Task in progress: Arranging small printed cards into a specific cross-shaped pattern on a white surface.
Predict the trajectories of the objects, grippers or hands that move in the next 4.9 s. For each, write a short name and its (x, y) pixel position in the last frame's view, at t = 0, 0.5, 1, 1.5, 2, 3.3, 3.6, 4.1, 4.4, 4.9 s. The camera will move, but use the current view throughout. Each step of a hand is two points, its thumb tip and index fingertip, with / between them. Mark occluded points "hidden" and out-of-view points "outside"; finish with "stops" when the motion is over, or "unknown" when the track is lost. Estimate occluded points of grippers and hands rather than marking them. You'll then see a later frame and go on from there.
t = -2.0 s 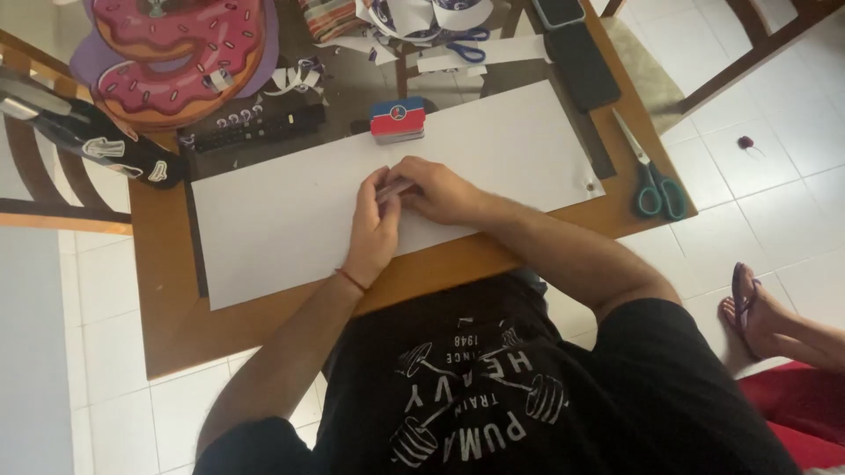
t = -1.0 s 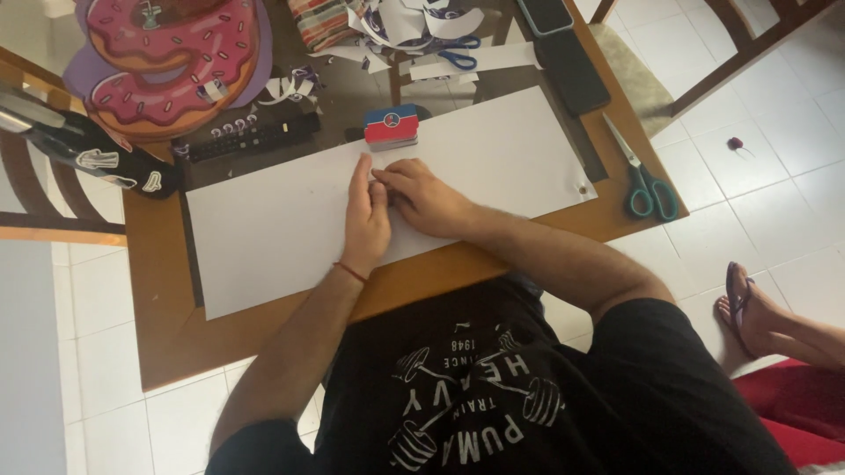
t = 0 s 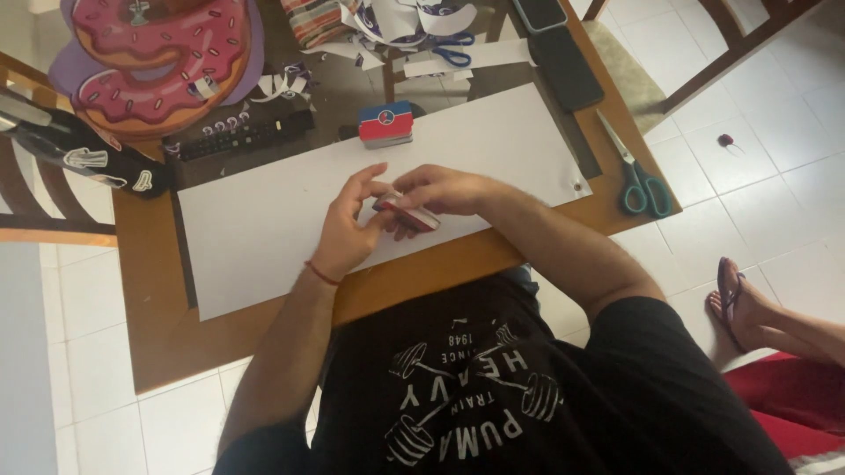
small stack of red and blue cards: (408, 214) (407, 207) (406, 206) (402, 199) (372, 199) (320, 184) stops
thick stack of red and blue cards: (385, 121) (385, 121) (385, 121) (385, 121) (385, 121) (385, 121) (397, 123) (389, 112) (417, 134) (415, 182)
left hand: (395, 215)/(386, 163) (440, 243)/(405, 164) (425, 234)/(401, 174) (427, 240)/(398, 198) (408, 240)/(379, 201) (380, 164)/(370, 114) (391, 142)/(398, 106) (402, 135)/(388, 91) (426, 161)/(415, 113) (428, 198)/(419, 130)
right hand: (393, 200)/(376, 208) (390, 199)/(373, 197) (394, 213)/(374, 197) (397, 216)/(378, 200) (392, 180)/(380, 171) (391, 190)/(401, 198) (389, 195)/(396, 200) (393, 182)/(402, 184) (413, 139)/(403, 129) (384, 154)/(389, 151)

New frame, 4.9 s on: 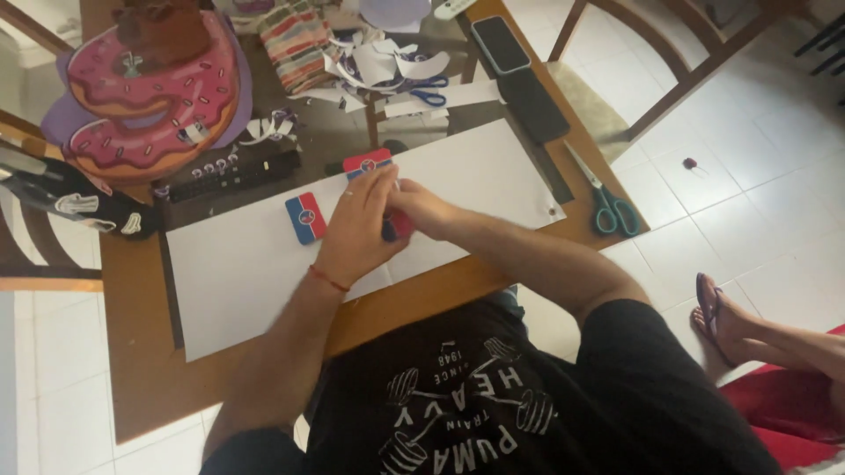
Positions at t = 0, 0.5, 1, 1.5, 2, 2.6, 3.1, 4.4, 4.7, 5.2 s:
thick stack of red and blue cards: (396, 218) (388, 206) (409, 179) (406, 186) (401, 197) (412, 178) (405, 185) (403, 187) (403, 196) (405, 185)
left hand: (410, 232)/(398, 171) (395, 210)/(371, 177) (361, 214)/(366, 205) (372, 227)/(371, 215) (384, 213)/(369, 196) (368, 226)/(369, 217) (360, 204)/(365, 198) (368, 221)/(368, 206) (377, 191)/(369, 179) (365, 205)/(363, 193)
right hand: (368, 194)/(372, 191) (376, 223)/(372, 210) (395, 184)/(390, 171) (398, 195)/(397, 173) (381, 217)/(383, 193) (401, 184)/(399, 175) (395, 196)/(394, 169) (388, 200)/(389, 177) (381, 216)/(381, 195) (386, 191)/(384, 186)

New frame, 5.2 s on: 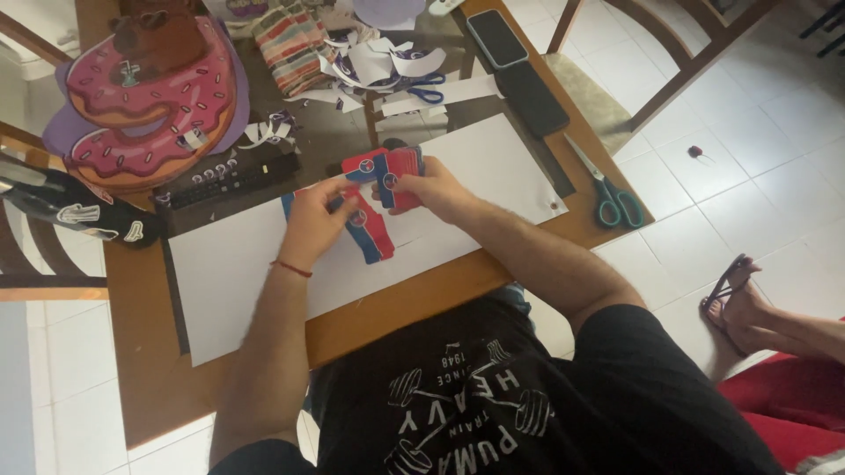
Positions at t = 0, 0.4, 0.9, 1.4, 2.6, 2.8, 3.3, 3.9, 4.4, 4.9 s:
red and blue card: (360, 218) (373, 236) (371, 240) (371, 240) hidden hidden hidden hidden hidden hidden
red and blue card: hidden hidden hidden (367, 201) (375, 235) (374, 236) hidden hidden hidden hidden
red and blue card: hidden hidden hidden hidden hidden hidden hidden hidden (370, 203) (374, 229)
left hand: (362, 200)/(359, 187) (370, 223)/(365, 214) (363, 197)/(363, 192) (371, 199)/(363, 180) (369, 209)/(364, 193) (354, 184)/(354, 175) (373, 212)/(371, 200) (376, 227)/(367, 215) (379, 200)/(370, 183) (375, 218)/(368, 205)
right hand: (382, 185)/(380, 180) (389, 187)/(385, 181) (384, 196)/(381, 177) (379, 204)/(380, 187) (385, 196)/(382, 173) (380, 206)/(379, 184) (384, 180)/(383, 170) (387, 195)/(383, 179) (377, 213)/(380, 198) (386, 190)/(386, 180)

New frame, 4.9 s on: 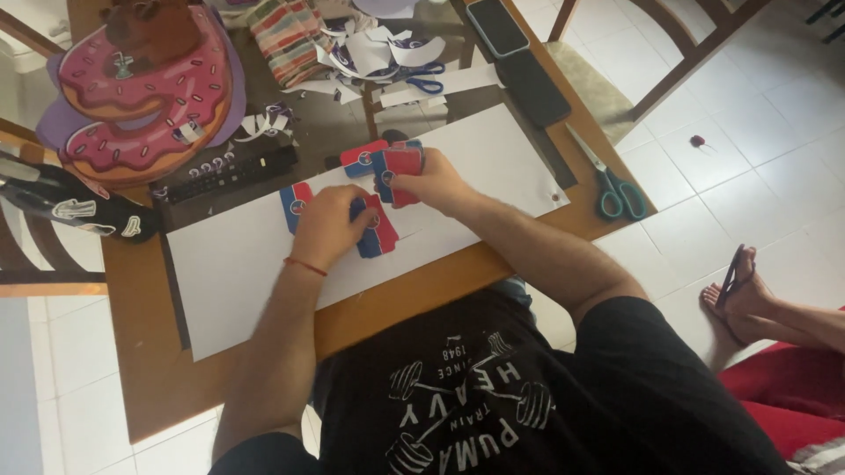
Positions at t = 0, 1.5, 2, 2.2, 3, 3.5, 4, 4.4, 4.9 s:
thick stack of red and blue cards: (399, 173) (399, 175) (391, 185) (393, 186) (398, 177) (391, 186) (400, 173) (398, 180) (393, 191)
red and blue card: hidden hidden hidden (366, 194) (375, 229) (371, 235) hidden hidden hidden
red and blue card: hidden hidden hidden hidden hidden hidden (367, 218) (374, 231) (374, 238)
left hand: (375, 211)/(368, 198) (377, 222)/(369, 205) (359, 177)/(355, 172) (371, 196)/(364, 177) (381, 228)/(365, 208) (374, 192)/(365, 176) (359, 203)/(359, 193) (365, 207)/(360, 192) (383, 197)/(369, 181)
right hand: (386, 183)/(385, 173) (387, 189)/(386, 179) (380, 201)/(379, 188) (376, 204)/(380, 193) (387, 192)/(386, 175) (374, 209)/(378, 193) (386, 185)/(385, 174) (386, 193)/(386, 178) (377, 214)/(378, 195)

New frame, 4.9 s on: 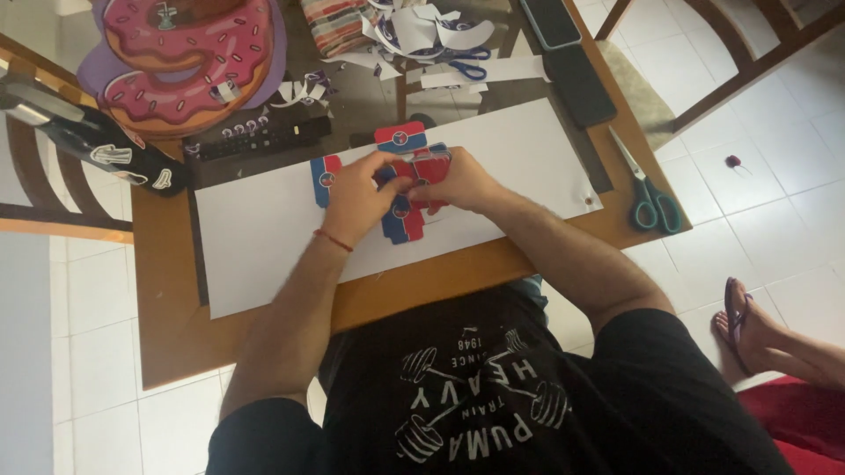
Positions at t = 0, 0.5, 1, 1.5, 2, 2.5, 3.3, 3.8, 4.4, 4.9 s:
thick stack of red and blue cards: (426, 174) (437, 157) (432, 162) (433, 168) (433, 160) (426, 170) (432, 160) stops
red and blue card: hidden hidden hidden (392, 173) (401, 212) (401, 213) hidden hidden hidden hidden
red and blue card: hidden hidden hidden hidden hidden hidden hidden hidden (383, 168) (400, 212)
left hand: (416, 180)/(403, 161) (408, 204)/(405, 184) (394, 177)/(395, 169) (400, 169)/(394, 153) (397, 204)/(391, 185) (397, 155)/(394, 151) (402, 200)/(398, 183) (390, 164)/(390, 157) (375, 156)/(373, 144) (395, 201)/(391, 182)
right hand: (407, 196)/(410, 177) (415, 165)/(417, 151) (416, 174)/(418, 161) (407, 186)/(412, 173) (417, 175)/(420, 159) (407, 189)/(414, 171) (418, 170)/(419, 160) (413, 179)/(416, 170) (416, 170)/(418, 165) (421, 172)/(418, 159)

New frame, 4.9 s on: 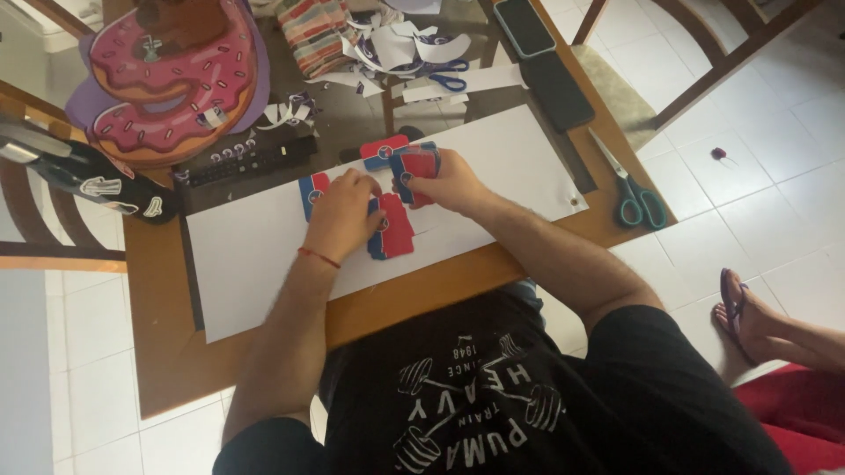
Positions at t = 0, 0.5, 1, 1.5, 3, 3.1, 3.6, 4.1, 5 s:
red and blue card: hidden hidden (362, 180) (387, 226) hidden hidden hidden hidden hidden
red and blue card: hidden hidden hidden hidden hidden hidden hidden (358, 176) (386, 227)
left hand: (384, 215)/(378, 197) (394, 182)/(379, 168) (358, 169)/(351, 155) (385, 217)/(377, 203) (380, 215)/(370, 198) (380, 215)/(370, 200) (386, 179)/(374, 171) (354, 164)/(347, 155) (379, 186)/(376, 180)
right hand: (406, 185)/(402, 173) (398, 203)/(400, 191) (398, 196)/(401, 181) (406, 186)/(403, 172) (403, 186)/(403, 178) (403, 186)/(402, 177) (397, 199)/(400, 186) stops

